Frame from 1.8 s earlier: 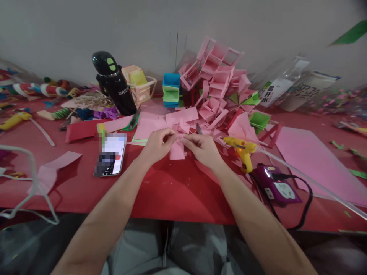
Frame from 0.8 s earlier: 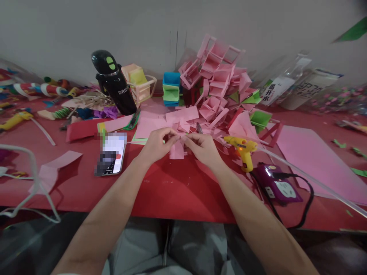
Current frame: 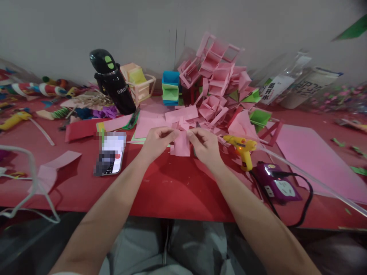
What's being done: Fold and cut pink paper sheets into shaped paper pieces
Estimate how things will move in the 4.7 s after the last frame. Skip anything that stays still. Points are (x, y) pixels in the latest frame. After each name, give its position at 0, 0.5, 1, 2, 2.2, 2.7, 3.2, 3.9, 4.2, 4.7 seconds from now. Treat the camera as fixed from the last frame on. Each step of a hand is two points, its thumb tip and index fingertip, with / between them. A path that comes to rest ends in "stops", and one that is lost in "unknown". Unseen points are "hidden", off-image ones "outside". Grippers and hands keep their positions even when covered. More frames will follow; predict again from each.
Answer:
creased pink paper piece: (182, 143) (184, 138) (185, 138) (178, 131) (178, 132) (183, 141) (182, 147) (181, 146) (181, 143) (179, 142)
left hand: (182, 132)/(177, 138) (186, 137)/(178, 144) (188, 138)/(178, 141) (181, 131)/(181, 131) (179, 136)/(174, 122) (177, 142)/(173, 138) (180, 144)/(182, 137) (178, 141)/(177, 136) (176, 140)/(180, 135) (177, 138)/(177, 130)
right hand: (189, 132)/(188, 139) (194, 128)/(192, 136) (195, 127)/(193, 134) (186, 133)/(184, 132) (189, 131)/(186, 124) (192, 129)/(194, 134) (191, 131)/(194, 133) (189, 130)/(191, 134) (188, 131)/(191, 135) (183, 137)/(191, 145)

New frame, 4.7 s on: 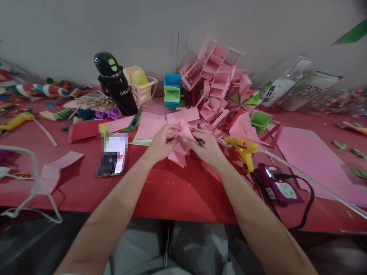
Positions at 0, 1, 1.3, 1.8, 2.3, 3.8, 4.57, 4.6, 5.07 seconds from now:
creased pink paper piece: (181, 144) (183, 145) (183, 145) (182, 147) (178, 135) (176, 136) (176, 138) (176, 139) (178, 136)
left hand: (179, 140)/(179, 131) (183, 132)/(181, 134) (184, 132)/(181, 135) (184, 132)/(181, 134) (173, 124)/(171, 124) (169, 123)/(169, 128) (170, 125)/(170, 125) (170, 125)/(170, 124) (177, 127)/(173, 124)
right hand: (185, 139)/(193, 146) (180, 142)/(193, 148) (181, 141)/(189, 145) (183, 139)/(189, 145) (187, 135)/(193, 130) (183, 144)/(188, 125) (182, 143)/(189, 133) (182, 143)/(188, 133) (184, 142)/(192, 133)

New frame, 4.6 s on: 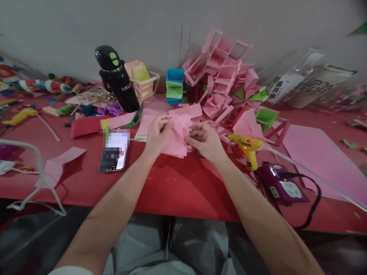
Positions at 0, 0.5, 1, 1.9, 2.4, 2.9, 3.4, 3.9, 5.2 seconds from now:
creased pink paper piece: (178, 135) (180, 133) (179, 135) (185, 138) (187, 137) (181, 133) (179, 132) (182, 130) (180, 125)
left hand: (172, 121)/(172, 120) (180, 124)/(176, 120) (178, 124)/(175, 122) (185, 131)/(180, 124) (183, 128)/(181, 124) (175, 121)/(173, 118) (172, 121)/(171, 117) (176, 124)/(176, 117) (180, 130)/(163, 108)

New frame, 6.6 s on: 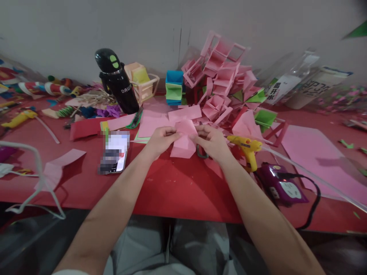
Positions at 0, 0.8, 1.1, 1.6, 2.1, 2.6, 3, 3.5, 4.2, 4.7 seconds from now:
creased pink paper piece: (185, 139) (182, 140) (186, 141) (189, 142) (190, 141) (190, 141) (188, 140) (186, 144) stops
left hand: (184, 136)/(181, 135) (183, 135)/(183, 133) (187, 140)/(186, 134) (189, 138)/(193, 130) (185, 138)/(193, 132) (184, 142)/(194, 132) (185, 136)/(190, 131) (183, 138)/(188, 137) stops

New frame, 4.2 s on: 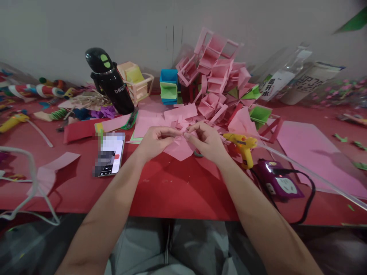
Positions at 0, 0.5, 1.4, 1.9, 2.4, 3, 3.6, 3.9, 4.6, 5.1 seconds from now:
creased pink paper piece: (179, 146) (180, 145) (178, 136) (179, 137) (183, 140) (183, 138) (180, 142) stops
left hand: (176, 140)/(183, 134) (183, 138)/(182, 135) (173, 132)/(169, 129) (175, 133)/(170, 130) (179, 136)/(173, 128) (184, 138)/(182, 132) (183, 138)/(178, 130) (182, 136)/(175, 134) (187, 142)/(179, 142) (181, 131)/(177, 139)
right hand: (185, 135)/(188, 135) (185, 133)/(188, 131) (189, 130)/(189, 136) (191, 127)/(192, 138) (190, 126)/(194, 138) (183, 134)/(191, 142) (186, 131)/(189, 141) (188, 130)/(192, 138) (186, 132)/(187, 137) (184, 133)/(184, 137)

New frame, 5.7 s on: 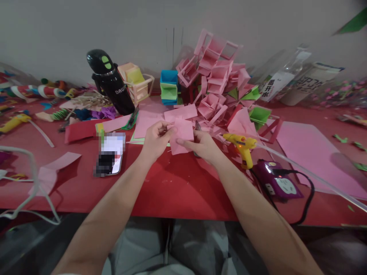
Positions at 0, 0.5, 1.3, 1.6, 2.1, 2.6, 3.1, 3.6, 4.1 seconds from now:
creased pink paper piece: (182, 136) (186, 137) (185, 140) (186, 142) (184, 140) (181, 135) (183, 135) (181, 136) (181, 130)
left hand: (179, 130)/(174, 128) (182, 146)/(182, 129) (184, 143)/(184, 139) (183, 146)/(185, 139) (179, 144)/(183, 136) (177, 139)/(177, 131) (182, 142)/(179, 129) (183, 141)/(181, 140) (180, 137)/(180, 138)
right hand: (179, 140)/(180, 139) (188, 130)/(192, 124) (188, 132)/(194, 127) (189, 131)/(195, 134) (187, 131)/(195, 137) (189, 131)/(191, 135) (186, 135)/(190, 122) (186, 134)/(187, 122) (187, 132)/(190, 128)

